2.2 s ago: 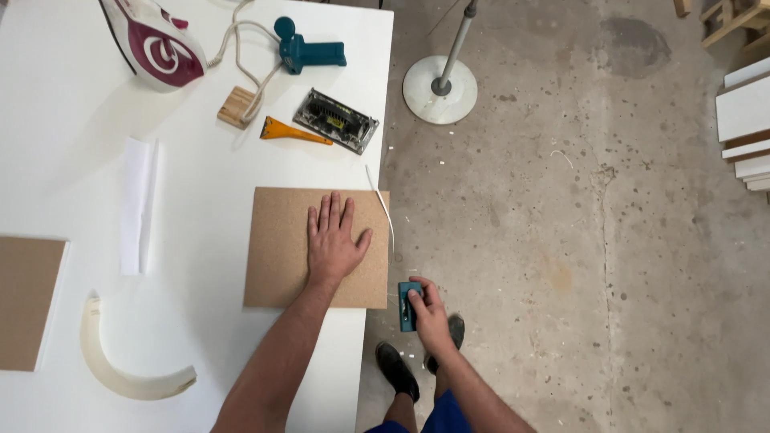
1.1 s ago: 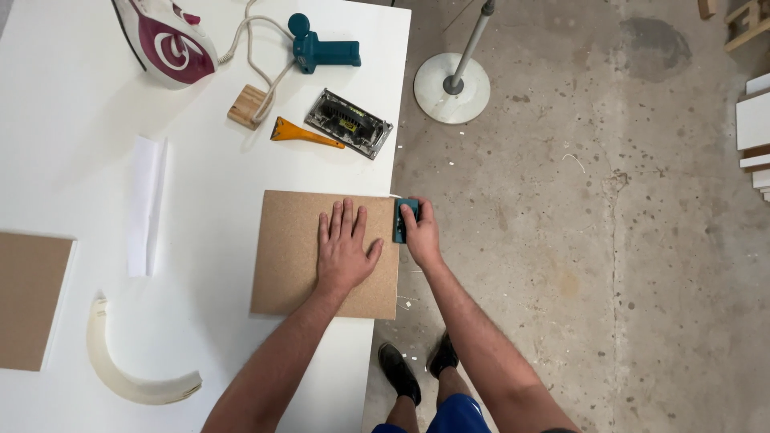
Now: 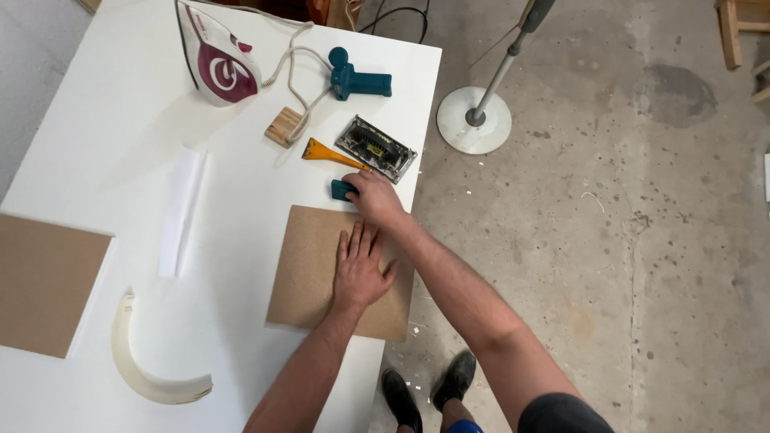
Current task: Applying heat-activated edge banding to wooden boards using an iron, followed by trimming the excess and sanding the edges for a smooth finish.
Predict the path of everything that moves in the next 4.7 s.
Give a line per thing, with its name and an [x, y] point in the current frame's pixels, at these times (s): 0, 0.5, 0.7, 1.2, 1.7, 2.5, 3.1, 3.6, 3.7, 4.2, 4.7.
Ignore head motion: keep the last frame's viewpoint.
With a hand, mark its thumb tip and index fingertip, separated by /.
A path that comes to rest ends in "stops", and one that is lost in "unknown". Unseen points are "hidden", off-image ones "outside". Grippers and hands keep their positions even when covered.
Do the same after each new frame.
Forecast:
black-handled hand sanding block: [375, 149] [388, 124] [433, 233] [421, 285] [414, 292] [407, 336] [414, 300] [411, 272] [413, 238] [411, 246] [417, 281]
left hand: [397, 263]/[383, 229] [395, 261]/[383, 232] [394, 259]/[383, 229] [392, 256]/[384, 231] [384, 252]/[384, 232] [375, 251]/[378, 234] stops
right hand: [349, 195]/[345, 178] [388, 135]/[397, 118] [440, 223]/[445, 215] [429, 269]/[430, 267] [422, 280]/[425, 284] [413, 313]/[417, 314] [421, 291]/[422, 285] [416, 264]/[423, 264] [418, 229]/[424, 233] [418, 239]/[422, 244] [421, 266]/[424, 267]

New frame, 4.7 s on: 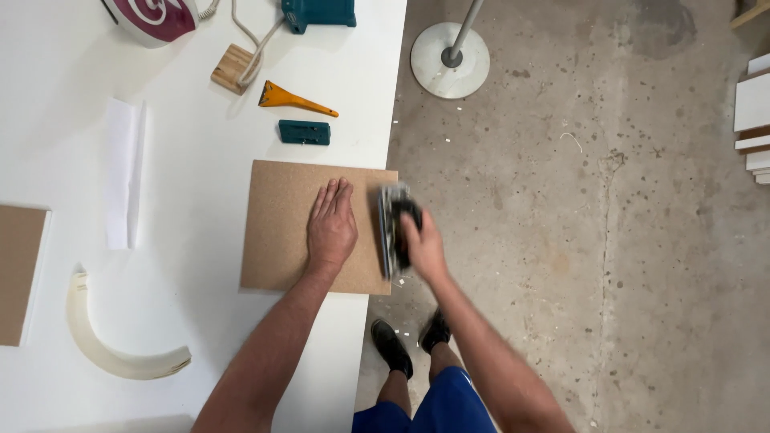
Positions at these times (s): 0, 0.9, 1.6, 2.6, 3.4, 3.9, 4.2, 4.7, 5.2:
black-handled hand sanding block: [398, 231] [373, 83] stops
yellow scraper: [291, 100] [291, 93] [386, 315] [385, 279] [393, 213] [442, 170] [366, 122] [346, 109] [346, 109]
right hand: [401, 214]/[405, 215] [302, 105]/[304, 92] [386, 312]/[378, 314] [383, 273]/[375, 276] [391, 206]/[384, 209] [434, 166]/[433, 168] [364, 137]/[370, 122] [382, 164]/[399, 147] [387, 253]/[390, 259]

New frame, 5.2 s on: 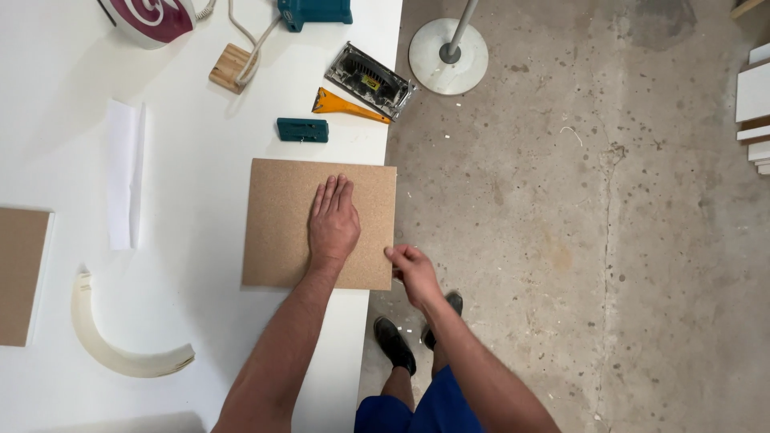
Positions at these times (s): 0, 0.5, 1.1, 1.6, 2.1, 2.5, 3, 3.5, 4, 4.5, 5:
black-handled hand sanding block: [371, 82] [371, 82] [400, 82] [402, 222] [392, 217] [386, 257] [393, 224] [396, 190] [390, 177] [402, 97] [368, 78]
right hand: [387, 249]/[390, 254] [410, 237]/[404, 246] [405, 90]/[418, 89] [410, 217]/[414, 217] [397, 213]/[409, 217] [385, 254]/[401, 253] [396, 221]/[405, 221] [400, 189]/[406, 193] [389, 178]/[401, 188] [402, 109]/[418, 97] [403, 114]/[391, 89]

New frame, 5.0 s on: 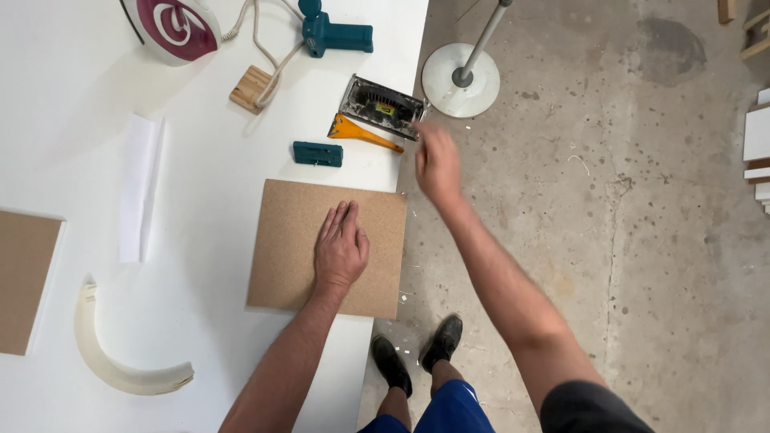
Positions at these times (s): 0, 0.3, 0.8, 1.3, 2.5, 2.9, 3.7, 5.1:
square fibreboard panel with white edge banding: [327, 249] [329, 249] [327, 300] [347, 263] [340, 254] stops
black-handled hand sanding block: [383, 107] [383, 107] [383, 107] [383, 107] [436, 165] [414, 320] [409, 311] [408, 308]
left hand: [362, 230]/[354, 206] [358, 229]/[353, 207] [363, 295]/[349, 301] [385, 233]/[364, 190] [393, 249]/[377, 207] [392, 244]/[378, 205] [385, 237]/[378, 204] [380, 235]/[376, 204]
right hand: [416, 144]/[407, 121] [395, 266]/[380, 254] [399, 326]/[387, 306] [408, 243]/[407, 238] [441, 158]/[450, 156] [424, 306]/[423, 302] [411, 292]/[414, 290] [414, 291]/[416, 289]

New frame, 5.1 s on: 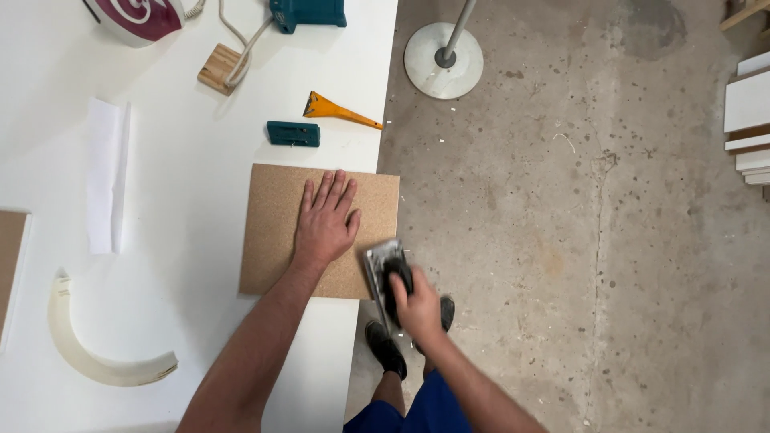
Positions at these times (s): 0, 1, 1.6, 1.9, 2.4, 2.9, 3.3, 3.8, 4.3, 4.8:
black-handled hand sanding block: [391, 285] [388, 217] [386, 232] [399, 205] [405, 188] [391, 201] [388, 189] [390, 212] [395, 236] [387, 283]
right hand: [397, 267]/[399, 265] [387, 207]/[398, 209] [389, 218]/[399, 225] [406, 196]/[407, 201] [409, 181]/[408, 188] [392, 194]/[402, 197] [386, 181]/[399, 186] [393, 200]/[402, 206] [401, 217]/[404, 222] [383, 276]/[397, 275]

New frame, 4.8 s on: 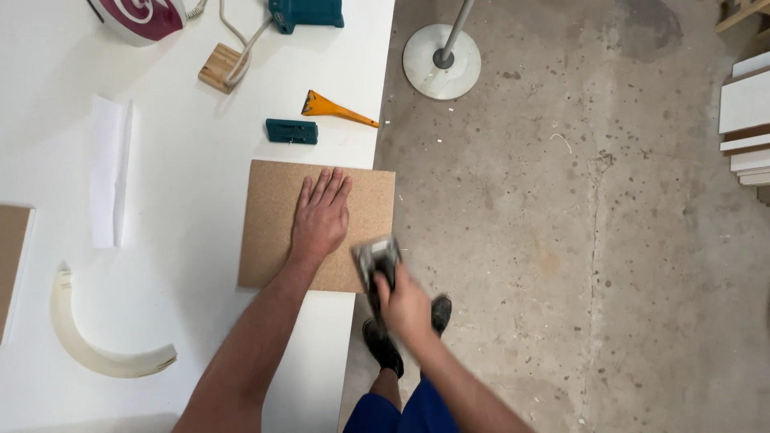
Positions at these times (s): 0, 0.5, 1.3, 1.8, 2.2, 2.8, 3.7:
square fibreboard panel with white edge banding: [316, 226] [316, 226] [320, 213] [308, 262] [294, 230] [411, 410] outside
black-handled hand sanding block: [380, 280] [445, 202] [368, 48] [368, 48] [368, 48] [368, 48] hidden
left hand: [345, 206]/[350, 180] [353, 211]/[348, 194] [382, 261]/[364, 223] [321, 305]/[302, 304] [289, 319]/[269, 318] [422, 409]/outside outside
right hand: [377, 273]/[391, 273] [447, 201]/[454, 187] [373, 136]/[333, 120] [326, 238]/[308, 244] [327, 162]/[291, 153] [384, 408]/[378, 404] outside

